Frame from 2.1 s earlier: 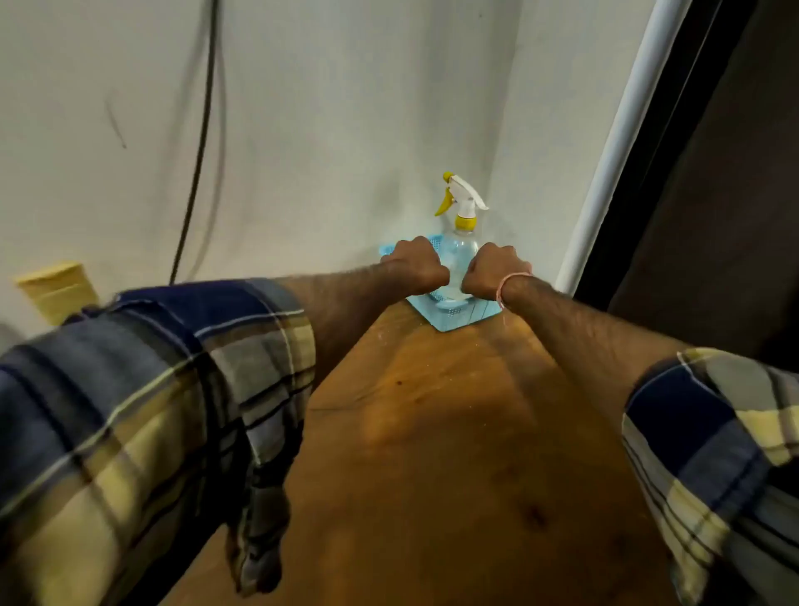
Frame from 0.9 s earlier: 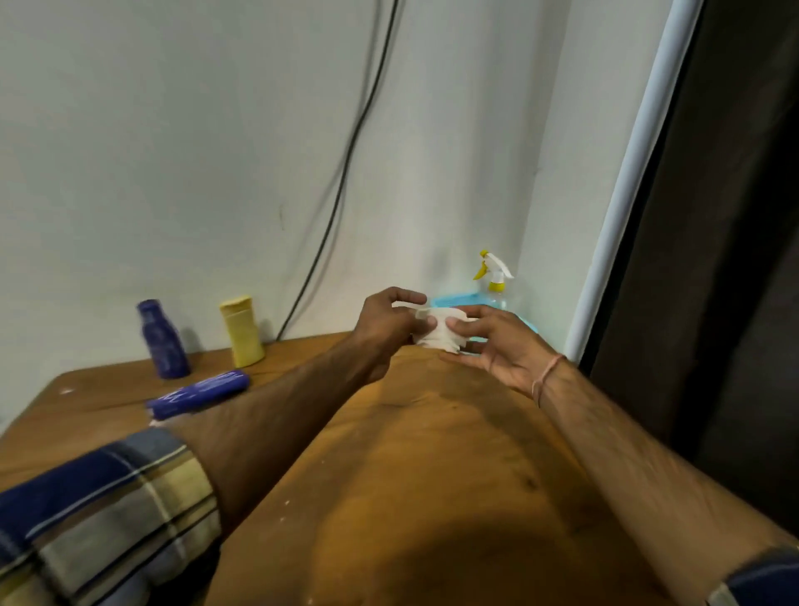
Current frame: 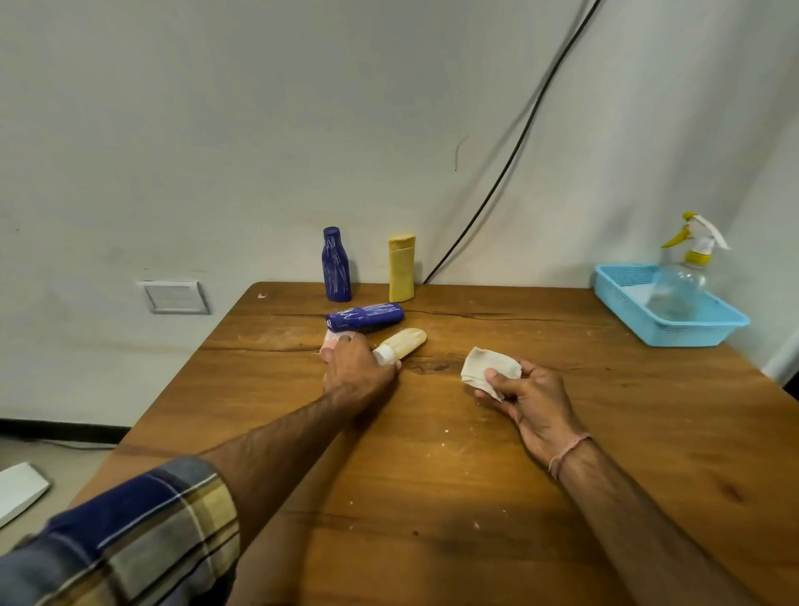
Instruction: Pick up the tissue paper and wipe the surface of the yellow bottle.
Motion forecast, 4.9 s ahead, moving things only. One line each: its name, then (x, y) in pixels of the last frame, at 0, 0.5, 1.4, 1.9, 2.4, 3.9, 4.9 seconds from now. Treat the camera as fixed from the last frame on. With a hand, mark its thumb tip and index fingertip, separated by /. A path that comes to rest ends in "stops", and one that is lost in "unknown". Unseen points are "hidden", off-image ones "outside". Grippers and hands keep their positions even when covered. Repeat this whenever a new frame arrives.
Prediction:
white tissue paper: (488, 371) (506, 356) (484, 391) (469, 409) (447, 426) (456, 391) (476, 370)
small yellow bottle with white cap: (401, 345) (459, 376) (430, 368) (441, 371) (441, 369) (440, 367) (442, 376)
left hand: (398, 363)/(374, 352) (432, 400)/(428, 368) (422, 341)/(455, 341) (432, 343)/(458, 349) (431, 343)/(463, 355) (432, 340)/(463, 349) (440, 348)/(460, 342)
right hand: (487, 376)/(488, 361) (500, 359)/(500, 351) (473, 390)/(476, 368) (459, 407)/(459, 385) (460, 408)/(446, 390) (449, 386)/(450, 365) (463, 370)/(468, 356)

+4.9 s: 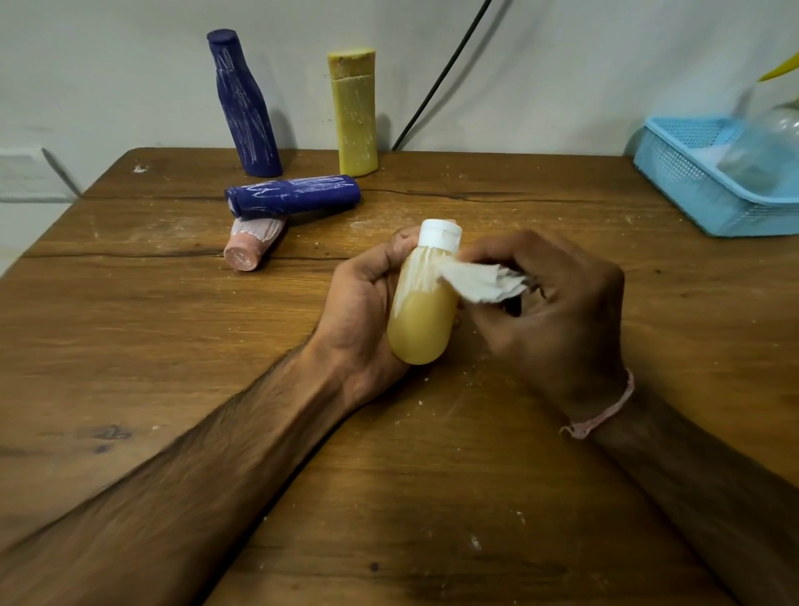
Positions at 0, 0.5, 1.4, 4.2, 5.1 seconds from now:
white tissue paper: (482, 281) (490, 281) (451, 332) (452, 303) (467, 291)
small yellow bottle with white cap: (424, 294) (427, 296) (425, 292) (419, 272) (411, 296)
left hand: (421, 245)/(452, 234) (427, 246)/(451, 234) (430, 247)/(450, 229) (401, 224)/(409, 207) (389, 217)/(421, 218)
right hand: (459, 282)/(469, 258) (475, 277)/(474, 247) (464, 311)/(436, 281) (459, 288)/(437, 252) (435, 283)/(439, 255)

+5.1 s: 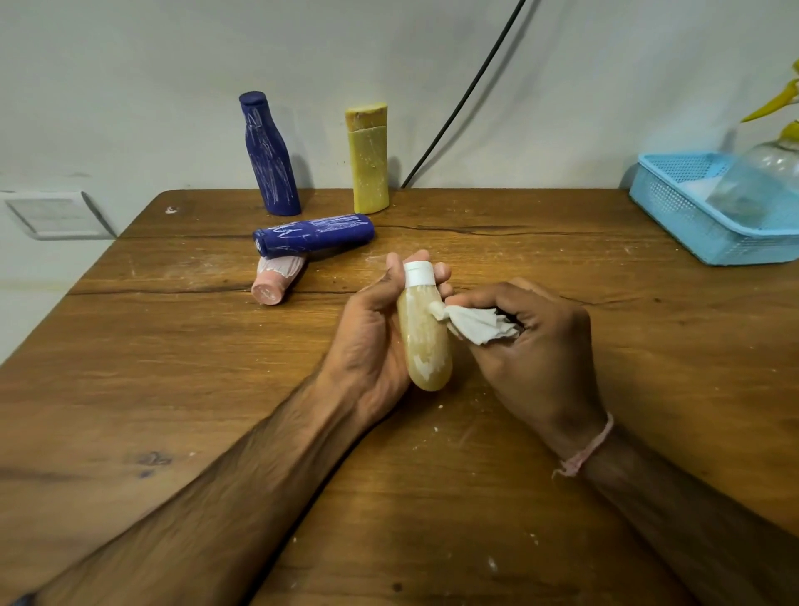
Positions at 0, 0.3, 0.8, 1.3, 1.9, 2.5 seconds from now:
white tissue paper: (478, 324) (441, 359) (470, 311) (416, 348) (458, 318) (457, 324)
left hand: (405, 256)/(434, 255) (404, 254)/(435, 255) (412, 258)/(442, 257) (425, 256)/(438, 262) (426, 262)/(435, 259) (416, 249)/(430, 257)
right hand: (448, 316)/(452, 290) (445, 357)/(427, 324) (463, 315)/(452, 284) (424, 338)/(411, 307) (453, 310)/(448, 277) (453, 321)/(440, 286)

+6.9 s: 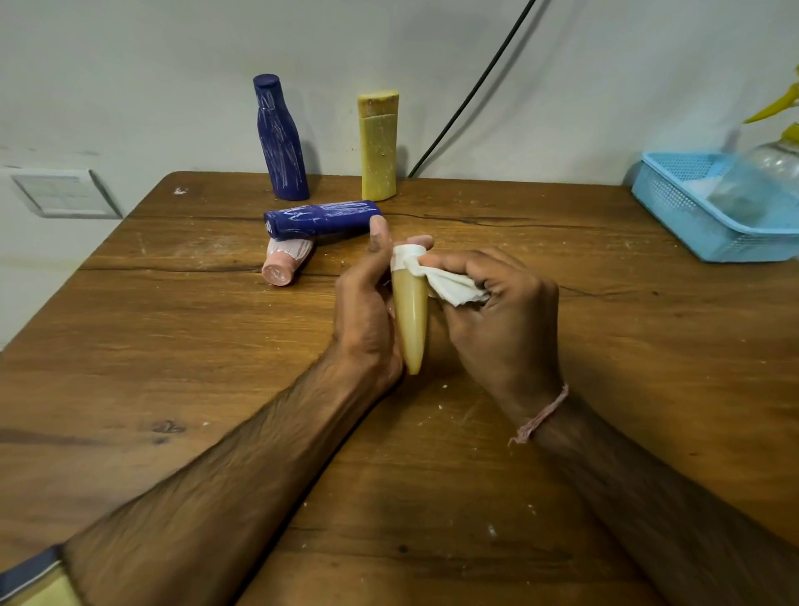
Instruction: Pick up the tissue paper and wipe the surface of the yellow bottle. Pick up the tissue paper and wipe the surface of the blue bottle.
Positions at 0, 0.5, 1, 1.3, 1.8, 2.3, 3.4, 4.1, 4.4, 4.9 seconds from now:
white tissue paper: (452, 285) (449, 310) (446, 340) (429, 368) (446, 330) (478, 308) (497, 223) (507, 217) (503, 223) (498, 225)
small yellow bottle with white cap: (409, 309) (413, 310) (406, 300) (404, 299) (401, 291) (421, 276) (465, 200) (481, 202) stops
left hand: (394, 231)/(430, 249) (397, 243)/(423, 236) (386, 246)/(417, 237) (383, 247)/(410, 237) (373, 242)/(419, 248) (405, 246)/(403, 233) (469, 247)/(451, 199) (447, 230)/(426, 184) (324, 225)/(299, 186) (397, 221)/(375, 174)

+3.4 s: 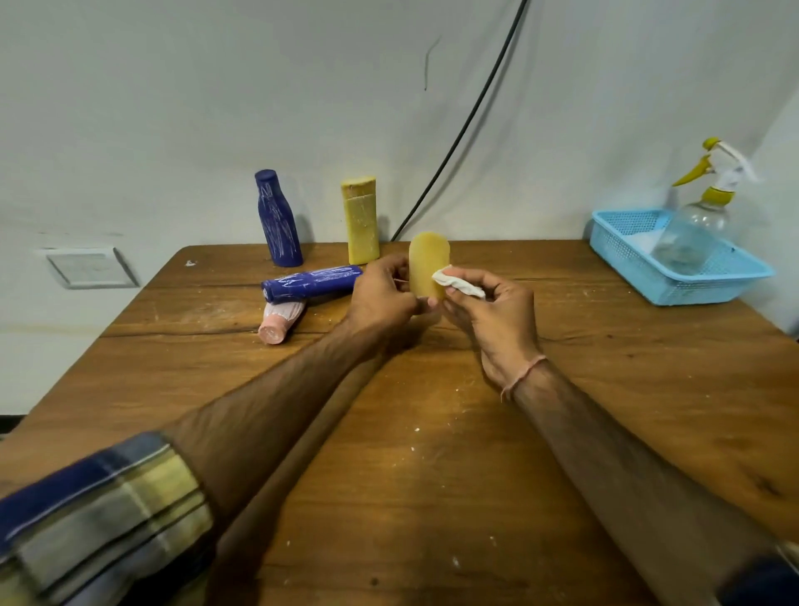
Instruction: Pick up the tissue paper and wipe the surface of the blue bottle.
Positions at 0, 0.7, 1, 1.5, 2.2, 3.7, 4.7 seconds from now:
white tissue paper: (458, 284) (470, 276) (467, 281) (464, 283) (492, 298) (465, 329) (431, 359)
blue plastic bottle: (312, 284) (312, 284) (312, 284) (312, 284) (312, 284) (398, 362) (410, 369)
left hand: (437, 304)/(420, 264) (418, 290)/(399, 252) (312, 291)/(291, 259) (374, 284)/(356, 245) (436, 300)/(417, 265) (399, 307)/(433, 333) (407, 323)/(433, 340)
right hand: (444, 292)/(444, 273) (459, 283)/(460, 268) (455, 287)/(459, 272) (453, 286)/(456, 272) (480, 295)/(489, 282) (450, 321)/(448, 307) (434, 336)/(426, 315)

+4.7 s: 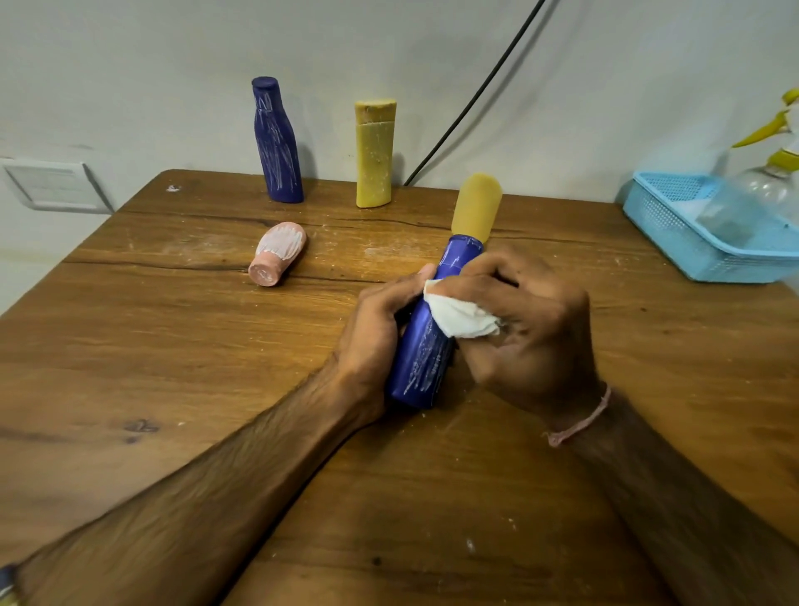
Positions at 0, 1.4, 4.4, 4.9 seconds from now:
blue plastic bottle: (433, 325) (423, 316) (401, 297) hidden
left hand: (432, 272)/(458, 295) (421, 264)/(452, 290) (395, 251)/(429, 274) unknown
right hand: (464, 288)/(457, 262) (460, 301)/(443, 273) unknown

